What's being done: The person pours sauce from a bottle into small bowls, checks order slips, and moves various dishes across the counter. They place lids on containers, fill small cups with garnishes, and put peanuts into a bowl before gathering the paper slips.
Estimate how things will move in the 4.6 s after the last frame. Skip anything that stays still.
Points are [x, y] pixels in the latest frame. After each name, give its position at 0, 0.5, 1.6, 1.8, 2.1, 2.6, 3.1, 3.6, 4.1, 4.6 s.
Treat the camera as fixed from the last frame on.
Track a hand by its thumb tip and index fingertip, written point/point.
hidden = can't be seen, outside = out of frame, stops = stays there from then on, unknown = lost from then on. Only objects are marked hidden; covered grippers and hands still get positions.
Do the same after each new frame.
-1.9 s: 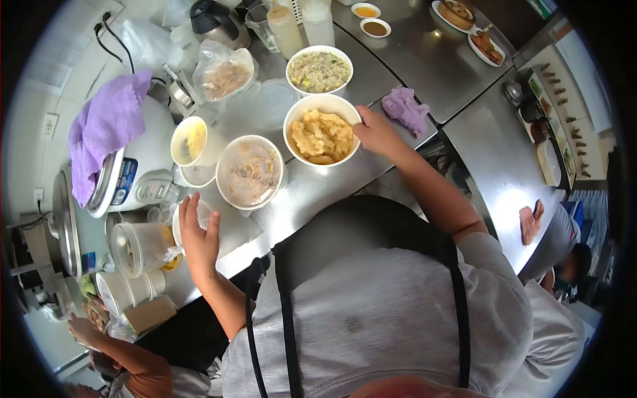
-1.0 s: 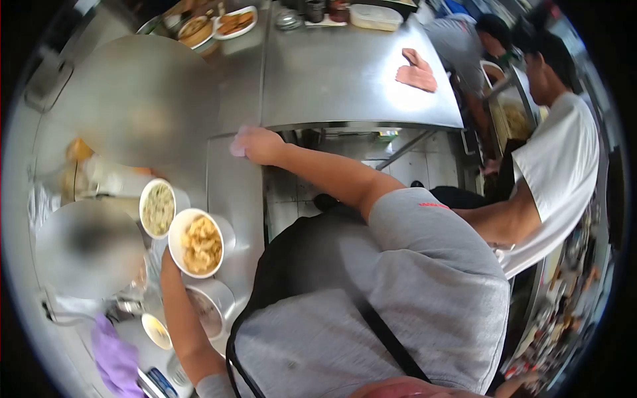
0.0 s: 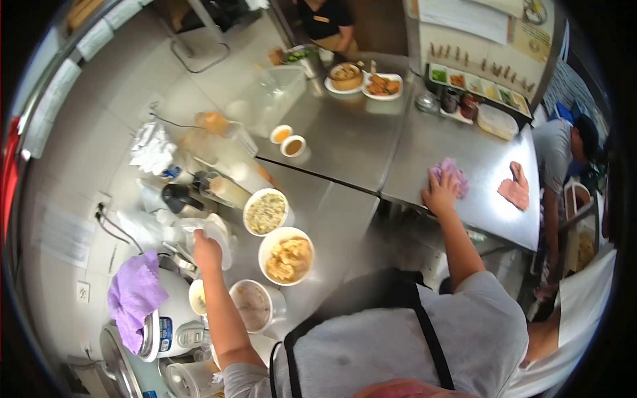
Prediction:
round clear plastic lid: [211, 242] [208, 208] [176, 360] [189, 354] [213, 361] [251, 397] [223, 341] [254, 269] [314, 269] [323, 259]
white paper order slip: hidden hidden outside outside [157, 86] [125, 137] hidden hidden hidden hidden
left hand: [208, 239]/[202, 231] [185, 217]/[180, 210] [161, 375]/[150, 377] [173, 368]/[162, 367] [196, 377]/[189, 376] outside [203, 357]/[196, 359] [219, 286]/[216, 282] [276, 274]/[273, 268] [286, 262]/[284, 257]
right hand: [425, 192]/[433, 172] [420, 168]/[429, 155] outside outside [167, 74]/[164, 73] [130, 131]/[127, 134] [150, 151]/[140, 152] [218, 226]/[224, 238] [297, 225]/[296, 243] [309, 219]/[307, 235]

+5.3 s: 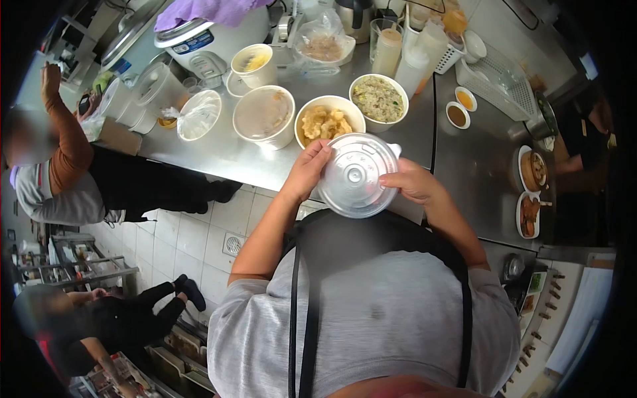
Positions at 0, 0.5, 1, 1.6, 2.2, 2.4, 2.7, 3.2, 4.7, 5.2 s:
round clear plastic lid: [357, 175] [381, 87] [349, 76] [349, 76] [349, 76] [349, 76] [349, 76] [349, 76] hidden hidden
small clear cup for green garnish: hidden hidden hidden hidden hidden hidden [219, 76] [396, 170] [531, 262] [535, 273]
small clear cup for orange garnish: hidden hidden hidden hidden hidden hidden hidden [399, 172] [477, 289] [477, 289]
left hand: [329, 147]/[335, 150] [301, 151]/[293, 136] [280, 164]/[294, 149] [209, 95]/[205, 86] [176, 72]/[172, 61] [185, 73]/[180, 59] [215, 80]/[213, 56] [384, 185]/[407, 163] [531, 267]/[536, 259] [534, 279]/[538, 270]
right hand: [382, 179]/[367, 163] [394, 88]/[393, 71] [393, 107]/[418, 102] [394, 187]/[402, 183] [410, 189]/[419, 185] [399, 174]/[406, 167] [310, 123]/[315, 109] [404, 195]/[403, 196] [536, 294]/[535, 294] [542, 307]/[541, 306]

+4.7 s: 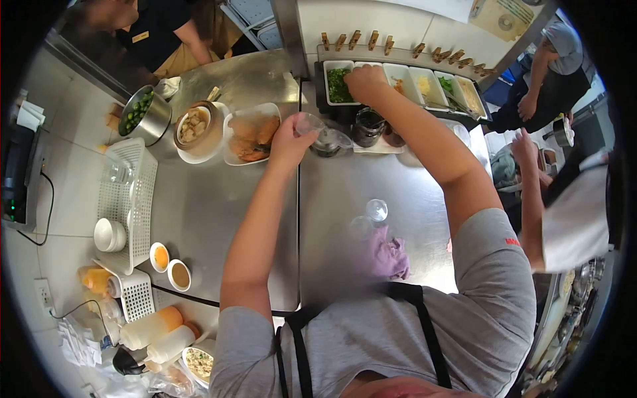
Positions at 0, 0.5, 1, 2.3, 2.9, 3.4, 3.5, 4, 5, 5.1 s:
small clear cup for green garnish: [310, 125] [326, 99] [325, 96] [320, 145] [329, 206] stops
small clear cup for orange garnish: [361, 226] [361, 226] [361, 226] [361, 226] [361, 226] [361, 226] [361, 226] [346, 170] [347, 152] [361, 160]
left hand: [315, 133]/[304, 116] [335, 107]/[321, 94] [331, 104]/[318, 89] [294, 133]/[318, 145] [329, 171]/[320, 175] [360, 242]/[355, 213] [359, 238]/[355, 210] [352, 189]/[337, 162] [354, 166]/[338, 136] [363, 174]/[352, 141]
right hand: [356, 84]/[356, 83] [375, 69]/[374, 69] [373, 68]/[369, 64] [319, 150]/[332, 148] [387, 90]/[393, 88] [385, 92]/[384, 90] [384, 91]/[382, 88] [409, 93]/[406, 91] [404, 102]/[401, 105] [398, 120]/[389, 131]

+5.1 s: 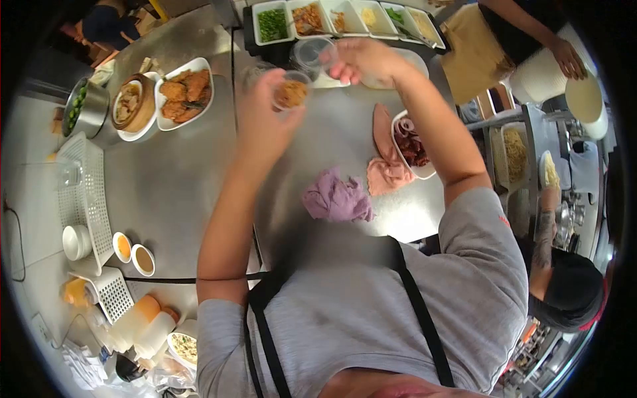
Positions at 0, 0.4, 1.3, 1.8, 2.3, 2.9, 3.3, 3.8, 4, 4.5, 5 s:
small clear cup for green garnish: [269, 155] [269, 155] [250, 149] [243, 147] [250, 140] [266, 134] [280, 139] [290, 146] [265, 140] stops
small clear cup for orange garnish: [291, 92] [301, 115] [279, 129] [270, 135] [297, 160] [291, 163] [268, 150] [275, 155] [272, 159] hidden hidden
left hand: [296, 107]/[278, 73] [304, 133]/[294, 96] [204, 146]/[227, 151] [266, 162]/[230, 139] [268, 160]/[255, 142] [268, 176]/[259, 158] [275, 190]/[261, 176] [278, 179]/[271, 178] [264, 179]/[262, 181] [237, 266]/[234, 260] [199, 397]/[197, 394]
right hand: [333, 45]/[325, 59] [295, 101]/[298, 113] [231, 155]/[238, 153] [269, 130]/[278, 129] [304, 152]/[314, 137] [296, 171]/[285, 147] [276, 165]/[263, 147] [279, 164]/[271, 148] [286, 176]/[273, 161] [263, 202]/[245, 184] [206, 265]/[188, 262]

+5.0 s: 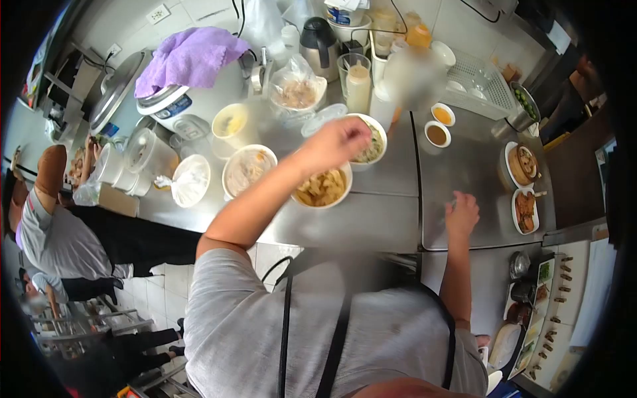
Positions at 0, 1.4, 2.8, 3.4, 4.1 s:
small clear plastic bag: hidden outside outside outside [304, 6]
left hand: [367, 138]/[367, 137] outside outside outside/[290, 4] [288, 8]/[288, 9]
right hand: [451, 210]/[459, 196] [441, 208]/[447, 187] [432, 123]/[444, 113] outside outside

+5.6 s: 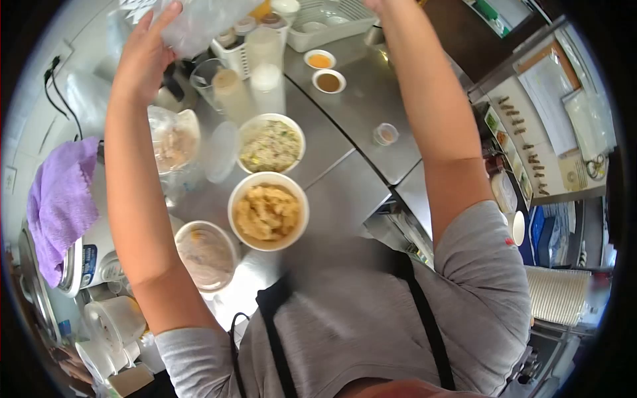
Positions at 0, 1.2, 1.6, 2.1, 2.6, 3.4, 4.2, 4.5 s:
small clear cup for green garnish: [383, 136] [412, 156] [408, 141] [414, 142] [408, 134] hidden hidden hidden
small clear cup for orange garnish: [386, 132] [405, 148] [400, 137] [403, 138] [400, 131] hidden hidden hidden
small clear plastic bag: [204, 22] [402, 133] [387, 167] [379, 151] [360, 118] [368, 119] [374, 142] [363, 134]
left hand: outside/[190, 3] [394, 106]/[389, 114] [369, 131]/[362, 132] [386, 126]/[375, 119] [347, 97]/[347, 94] [386, 129]/[384, 118] [378, 137]/[366, 136] [262, 60]/[254, 66]
right hand: outside [415, 146]/[392, 147] [411, 137]/[390, 130] [413, 138]/[397, 137] [406, 129]/[395, 120] [380, 127]/[371, 117] [353, 132]/[347, 128] [368, 133]/[362, 131]

